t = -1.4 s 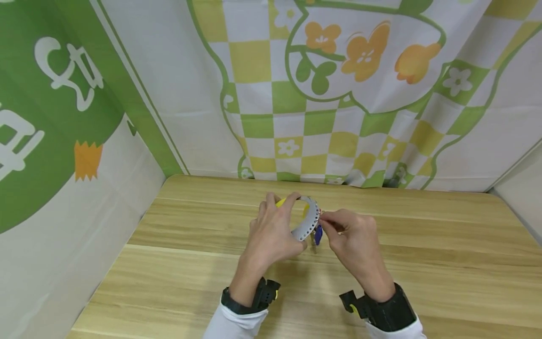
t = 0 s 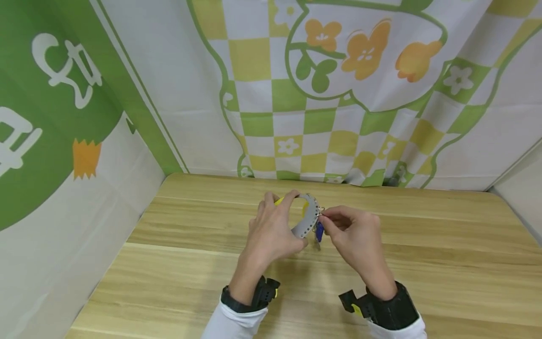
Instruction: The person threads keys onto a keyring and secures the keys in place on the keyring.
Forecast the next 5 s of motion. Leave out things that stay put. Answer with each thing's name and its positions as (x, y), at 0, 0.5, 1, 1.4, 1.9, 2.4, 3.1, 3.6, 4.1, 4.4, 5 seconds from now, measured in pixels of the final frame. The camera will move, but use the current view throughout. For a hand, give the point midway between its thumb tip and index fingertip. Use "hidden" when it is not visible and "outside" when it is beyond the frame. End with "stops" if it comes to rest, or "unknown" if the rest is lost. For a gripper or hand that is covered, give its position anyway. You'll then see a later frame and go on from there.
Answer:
metal keyring with yellow grip and tagged keys: (303, 218) (303, 218) (302, 217) (303, 218) (304, 220) (322, 240) (318, 224) (324, 206) (318, 204) (314, 211) (313, 247)
left hand: (296, 214) (296, 215) (295, 213) (295, 215) (294, 218) (306, 229) (286, 202) (301, 201) (299, 202) (295, 210) (290, 242)
right hand: (312, 216) (312, 218) (310, 216) (311, 217) (320, 210) (329, 195) (329, 208) (340, 200) (333, 201) (331, 214) (321, 244)

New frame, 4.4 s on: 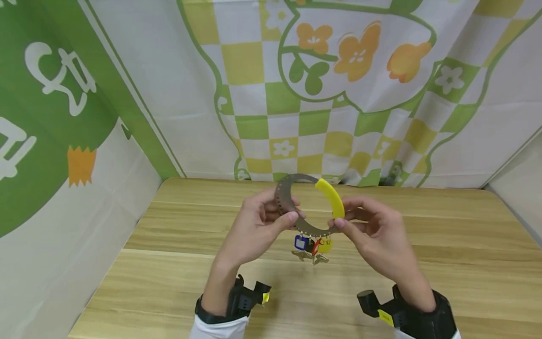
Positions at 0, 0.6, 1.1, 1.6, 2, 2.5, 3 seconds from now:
metal keyring with yellow grip and tagged keys: (310, 213) (309, 249) (306, 243) (307, 235) (305, 235) (306, 236) (304, 228)
left hand: (291, 212) (286, 244) (284, 231) (284, 220) (288, 223) (290, 224) (286, 218)
right hand: (326, 215) (318, 245) (317, 232) (318, 223) (318, 224) (312, 225) (310, 222)

